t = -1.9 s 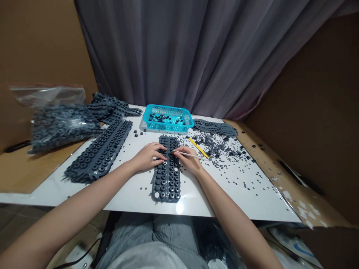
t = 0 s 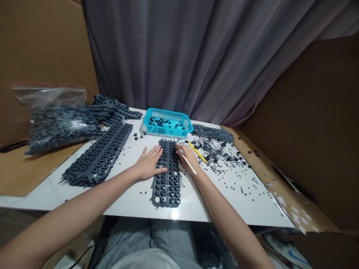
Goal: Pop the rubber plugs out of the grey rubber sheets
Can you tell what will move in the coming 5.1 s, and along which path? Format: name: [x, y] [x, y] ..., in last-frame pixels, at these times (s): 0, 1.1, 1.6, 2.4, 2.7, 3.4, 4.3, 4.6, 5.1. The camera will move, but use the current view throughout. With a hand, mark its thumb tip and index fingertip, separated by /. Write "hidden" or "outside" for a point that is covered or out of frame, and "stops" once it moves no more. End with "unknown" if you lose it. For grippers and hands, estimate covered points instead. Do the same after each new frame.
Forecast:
thin white stick tool: [187, 162] [189, 153] [193, 153] [192, 153] [191, 156] [188, 160] [186, 162] [189, 154] [188, 153]
left hand: [167, 169]/[164, 150] [164, 176]/[170, 165] [162, 189]/[176, 171] [164, 189]/[171, 185] stops
right hand: [176, 151]/[175, 150] [172, 149]/[170, 148] [176, 149]/[174, 148] [176, 151]/[174, 149] [173, 155]/[171, 152] [170, 156]/[169, 154] [170, 153]/[168, 152] [178, 145]/[176, 142] [171, 150]/[170, 149]

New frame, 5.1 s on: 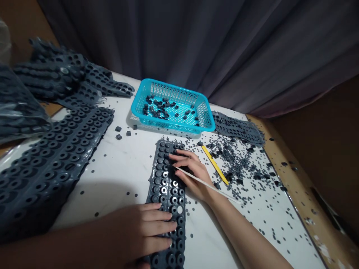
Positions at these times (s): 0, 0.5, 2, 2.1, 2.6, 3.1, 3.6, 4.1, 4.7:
thin white stick tool: [208, 185] [202, 192] [204, 173] [205, 168] [196, 170] [198, 162] [192, 165] [191, 159] [185, 158]
left hand: outside/[174, 247] outside/[174, 247] [141, 266]/[171, 247] [139, 263]/[171, 247] [140, 263]/[171, 249] [139, 263]/[170, 246] [139, 264]/[170, 247] [141, 268]/[172, 249] outside/[170, 247]
right hand: [175, 172]/[174, 168] [170, 172]/[170, 167] [183, 151]/[181, 147] [184, 154]/[181, 151] [172, 158]/[169, 154] [176, 151]/[174, 147] [172, 148]/[169, 144] [169, 151]/[167, 150] [170, 142]/[169, 139]

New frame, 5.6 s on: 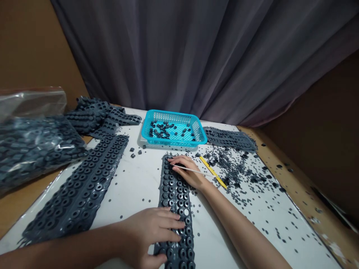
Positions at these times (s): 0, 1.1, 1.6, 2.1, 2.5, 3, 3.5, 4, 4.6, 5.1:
thin white stick tool: [192, 170] [196, 164] [191, 173] [192, 168] [195, 172] [192, 178] [200, 170] [192, 180] [198, 171] [200, 165]
left hand: [159, 257]/[180, 242] [158, 257]/[181, 243] [158, 254]/[181, 242] [158, 254]/[181, 242] [160, 256]/[181, 242] [158, 255]/[180, 242] [160, 257]/[180, 241] [162, 258]/[181, 242] [160, 255]/[181, 242] [163, 206]/[171, 202]
right hand: [173, 167]/[170, 165] [180, 154]/[177, 152] [172, 168]/[170, 167] [175, 158]/[171, 157] [175, 170]/[172, 169] [171, 171]/[168, 168] [180, 167]/[176, 166] [172, 178]/[169, 174] [179, 165]/[175, 164] [179, 162]/[176, 161]

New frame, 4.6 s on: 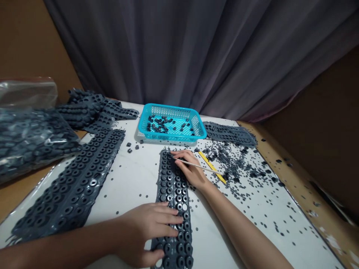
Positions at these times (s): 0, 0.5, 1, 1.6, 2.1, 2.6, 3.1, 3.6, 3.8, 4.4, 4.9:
thin white stick tool: [197, 166] [200, 160] [213, 158] [197, 163] [194, 168] [194, 170] [191, 174] [201, 167] [221, 162] [202, 158] [200, 162]
left hand: [158, 250]/[179, 237] [161, 202]/[169, 197] [160, 161]/[161, 161] [164, 161]/[164, 162] [163, 161]/[163, 163] [163, 161]/[163, 163] [163, 161]/[163, 164] [163, 162]/[165, 160] [161, 163]/[164, 161] [162, 170]/[162, 165] [163, 157]/[162, 160]
right hand: [177, 160]/[174, 159] [178, 156]/[175, 156] [190, 149]/[188, 152] [174, 162]/[172, 162] [173, 164]/[169, 163] [172, 164]/[168, 163] [171, 164]/[166, 163] [184, 154]/[181, 152] [199, 147]/[197, 147] [178, 158]/[178, 157] [176, 162]/[174, 160]

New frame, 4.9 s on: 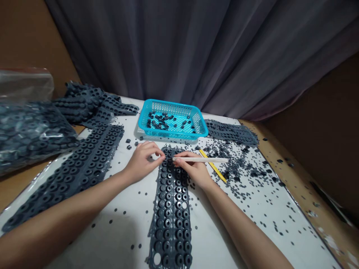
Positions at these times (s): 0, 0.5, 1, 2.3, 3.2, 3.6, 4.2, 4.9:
thin white stick tool: [201, 160] [196, 183] [196, 190] [194, 203] [194, 212] [212, 182] [197, 180] [197, 187]
left hand: [163, 155]/[162, 158] [158, 169]/[159, 162] outside/[200, 248] outside outside outside [159, 174]/[161, 173] [162, 175]/[162, 176]
right hand: [176, 159]/[174, 158] [172, 178]/[168, 179] [171, 179]/[168, 179] [171, 181]/[167, 181] [170, 188]/[167, 188] [194, 165]/[194, 164] [173, 177]/[174, 175] [171, 181]/[172, 181]

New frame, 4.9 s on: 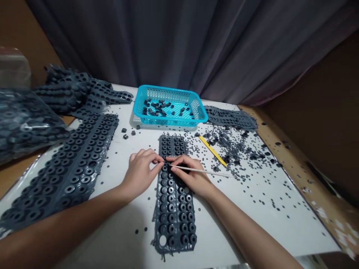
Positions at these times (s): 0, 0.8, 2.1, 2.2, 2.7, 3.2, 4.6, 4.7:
thin white stick tool: [199, 171] [201, 186] [204, 204] [204, 206] [216, 188] [208, 198] [208, 198] [213, 203]
left hand: [162, 162]/[162, 164] [162, 162]/[162, 165] outside/[203, 233] outside/[204, 232] outside/[203, 232] outside/[204, 232] stops
right hand: [172, 168]/[173, 168] [173, 169]/[171, 173] [173, 187]/[171, 188] [172, 185]/[171, 187] [184, 168]/[182, 168] [174, 192]/[174, 193] [175, 200]/[173, 199] [174, 199]/[171, 198]

